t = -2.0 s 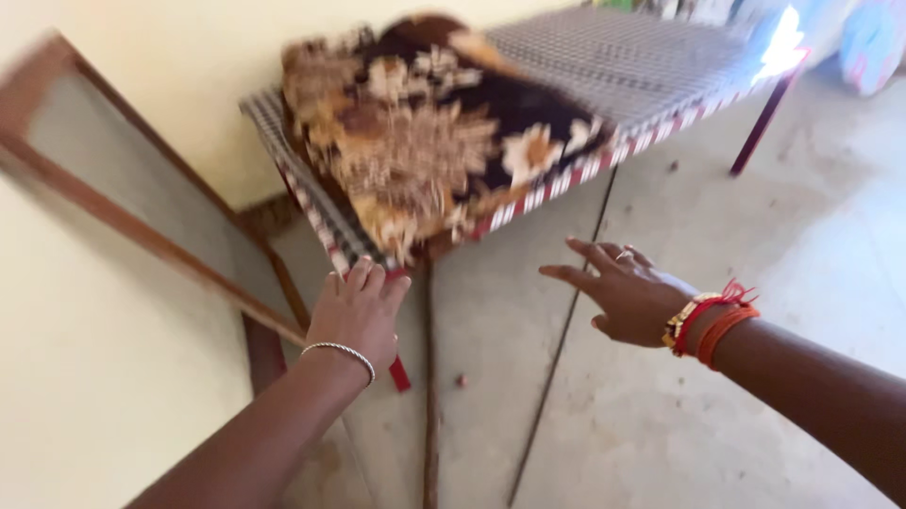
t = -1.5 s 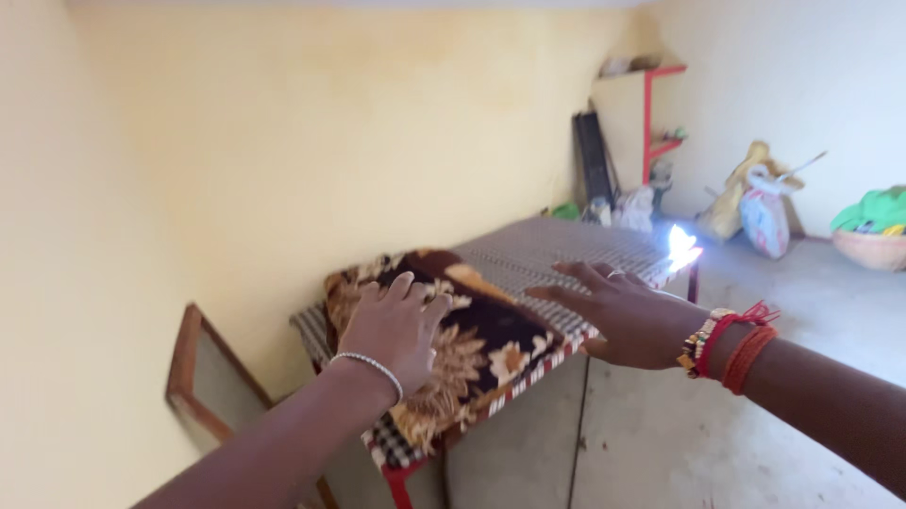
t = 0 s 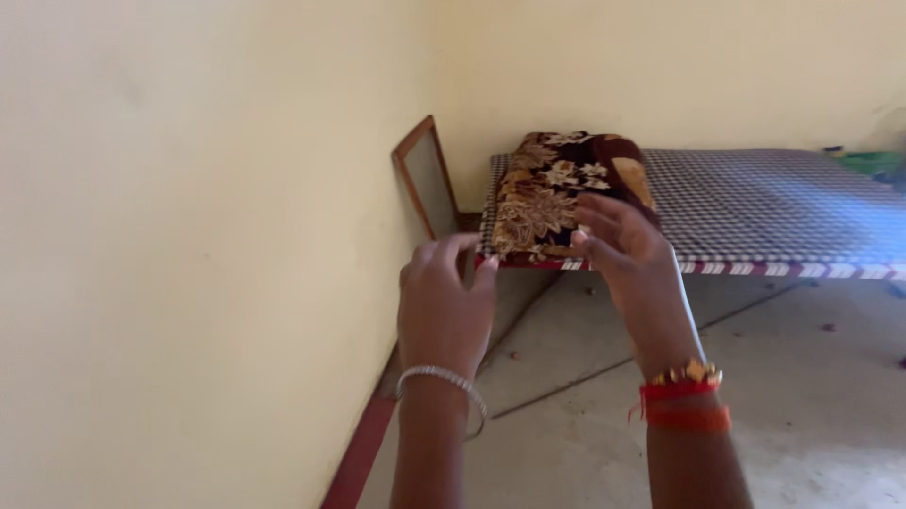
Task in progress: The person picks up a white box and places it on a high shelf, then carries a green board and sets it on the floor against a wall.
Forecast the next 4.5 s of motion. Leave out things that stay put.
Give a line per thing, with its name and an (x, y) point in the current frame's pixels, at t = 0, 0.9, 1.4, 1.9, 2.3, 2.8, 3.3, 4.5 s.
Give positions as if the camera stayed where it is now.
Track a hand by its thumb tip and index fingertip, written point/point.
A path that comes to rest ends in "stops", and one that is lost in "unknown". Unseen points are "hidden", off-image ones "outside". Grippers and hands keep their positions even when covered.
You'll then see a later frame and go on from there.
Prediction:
left hand: (490, 257)/(470, 238) outside/(414, 480) outside unknown
right hand: (578, 230)/(583, 193) (541, 430)/(514, 365) outside unknown

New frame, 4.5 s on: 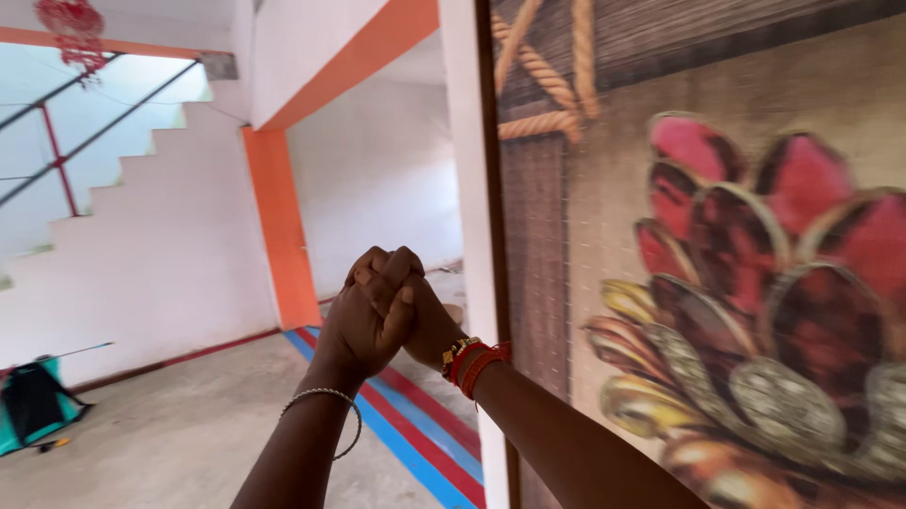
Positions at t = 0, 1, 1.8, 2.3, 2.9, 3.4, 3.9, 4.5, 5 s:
left hand: (415, 289)/(418, 279) (325, 248)/(315, 230) (316, 187)/(314, 190) (280, 196)/(272, 204) (245, 205)/(237, 209) (178, 199)/(164, 201) (64, 213)/(46, 215) outside outside
right hand: (364, 282)/(358, 289) (293, 228)/(289, 231) (276, 187)/(252, 202) (265, 198)/(259, 213) (237, 213)/(228, 207) (178, 202)/(165, 205) (58, 219)/(40, 221) outside outside

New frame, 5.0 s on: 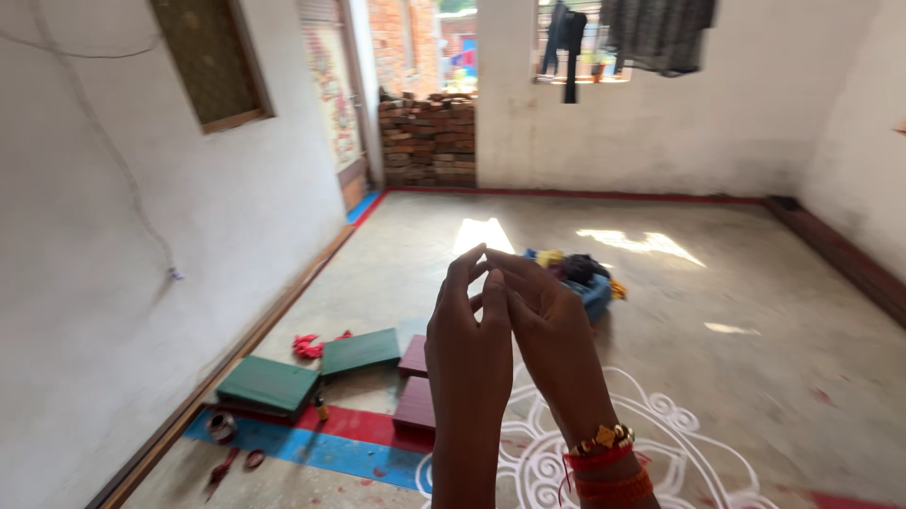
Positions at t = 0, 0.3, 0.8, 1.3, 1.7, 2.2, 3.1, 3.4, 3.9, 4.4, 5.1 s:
green painted wooden board: (268, 383) (268, 383) (268, 383) (268, 383) (268, 383) (268, 383) (268, 383) (268, 383) (268, 383) (268, 383) (312, 395)
left hand: (492, 268)/(484, 249) (394, 227)/(386, 213) (225, 203)/(222, 196) (185, 198)/(186, 194) (204, 191)/(201, 190) (247, 173)/(247, 172) (299, 280)/(296, 280) (321, 312)/(316, 311) (317, 342)/(311, 339) (294, 383)/(282, 380) (270, 400)/(227, 406)
right hand: (495, 280)/(485, 253) (400, 236)/(391, 213) (235, 215)/(231, 200) (197, 212)/(196, 201) (210, 204)/(208, 199) (253, 183)/(252, 179) (301, 284)/(299, 278) (319, 315)/(314, 305) (360, 361)/(342, 344) (360, 366)/(348, 362) (347, 379)/(359, 373)

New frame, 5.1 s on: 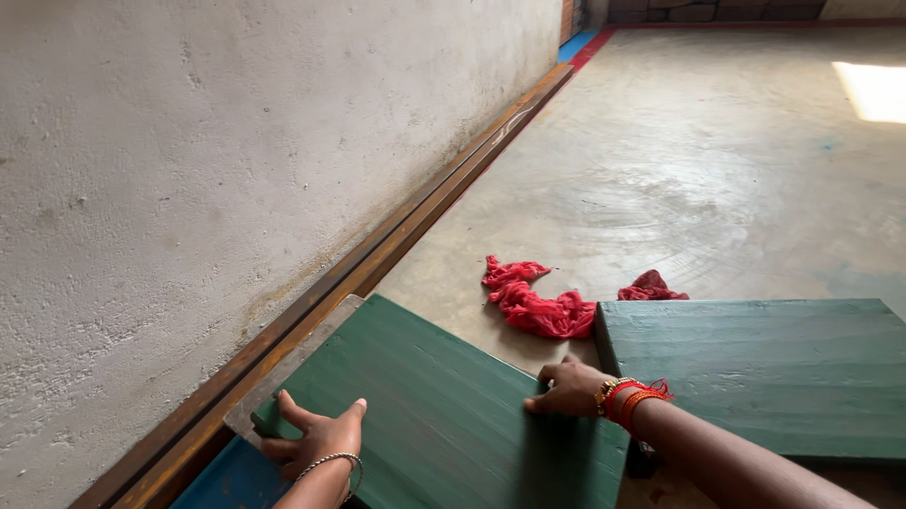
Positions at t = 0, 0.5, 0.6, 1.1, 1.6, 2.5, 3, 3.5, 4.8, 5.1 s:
green painted wooden board: (442, 417) (454, 413) (458, 401) (483, 390) outside hidden hidden hidden hidden hidden
left hand: (358, 404)/(273, 399) (338, 354)/(248, 345) (333, 311)/(267, 336) (420, 197)/(397, 178) (344, 287)/(340, 269) (339, 162)/(317, 213) unknown
right hand: (525, 406)/(544, 383) (513, 345)/(543, 359) (532, 321)/(559, 338) (612, 296)/(602, 309) (587, 350)/(587, 343) (649, 227)/(610, 273) outside unknown

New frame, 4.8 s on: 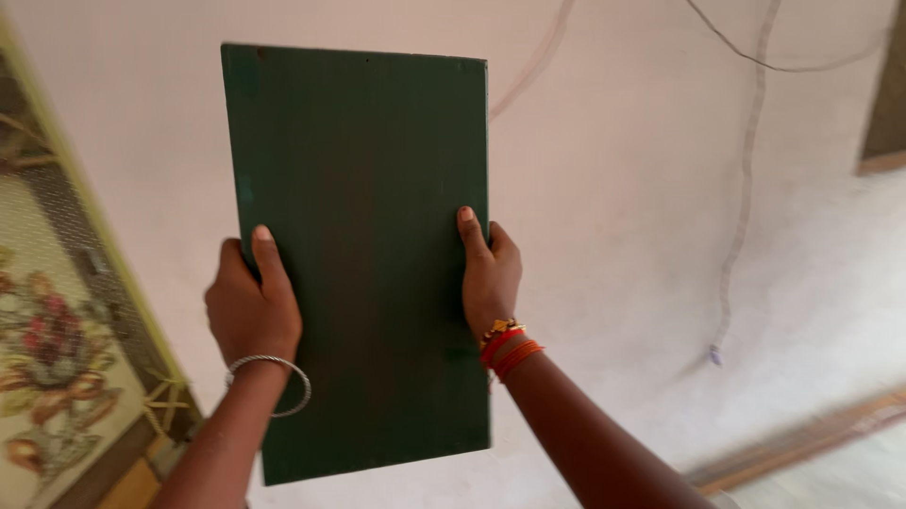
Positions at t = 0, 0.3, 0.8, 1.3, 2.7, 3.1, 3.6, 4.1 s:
green painted wooden board: (368, 264) (299, 205) (216, 190) (90, 223) (264, 253) (286, 244) (316, 230) (346, 218)
left hand: (261, 228)/(270, 270) (168, 177)/(190, 224) (74, 166)/(112, 208) outside (217, 239)/(223, 239) (248, 234)/(251, 233) (285, 222)/(289, 221) (320, 206)/(322, 207)
right hand: (466, 205)/(484, 260) (388, 138)/(412, 194) (308, 118)/(343, 176) (174, 153)/(209, 199) (310, 246)/(322, 261) (325, 229)/(330, 242) (350, 222)/(351, 236) (379, 205)/(381, 217)

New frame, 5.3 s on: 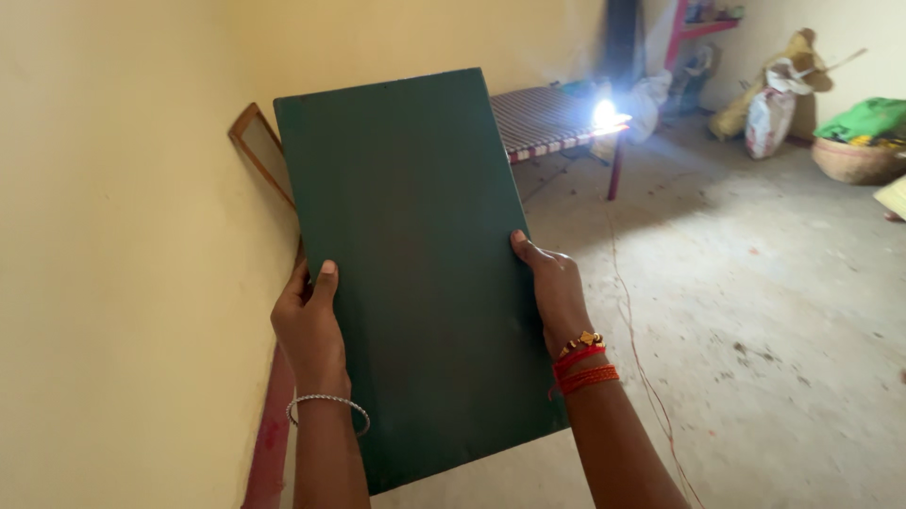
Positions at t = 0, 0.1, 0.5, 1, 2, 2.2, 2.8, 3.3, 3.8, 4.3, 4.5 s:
green painted wooden board: (419, 276) (405, 260) (358, 211) (304, 188) (260, 141) (263, 150) (282, 170) (295, 208) (301, 248) (309, 285) (317, 295)
left hand: (331, 263)/(321, 255) (321, 243)/(310, 236) (283, 201)/(277, 202) (239, 173)/(231, 176) (205, 131)/(204, 136) (213, 136)/(212, 141) (241, 152)/(242, 158) (261, 195)/(262, 206) (269, 241)/(270, 251) (280, 275)/(280, 284) (289, 287)/(289, 293)
right hand: (516, 234)/(501, 258) (499, 212)/(484, 236) (435, 175)/(425, 200) (371, 157)/(365, 179) (308, 123)/(308, 140) (309, 129)/(310, 145) (319, 149)/(322, 165) (329, 191)/(330, 206) (332, 246)/(333, 254) (335, 275)/(338, 284) (343, 286)/(350, 293)

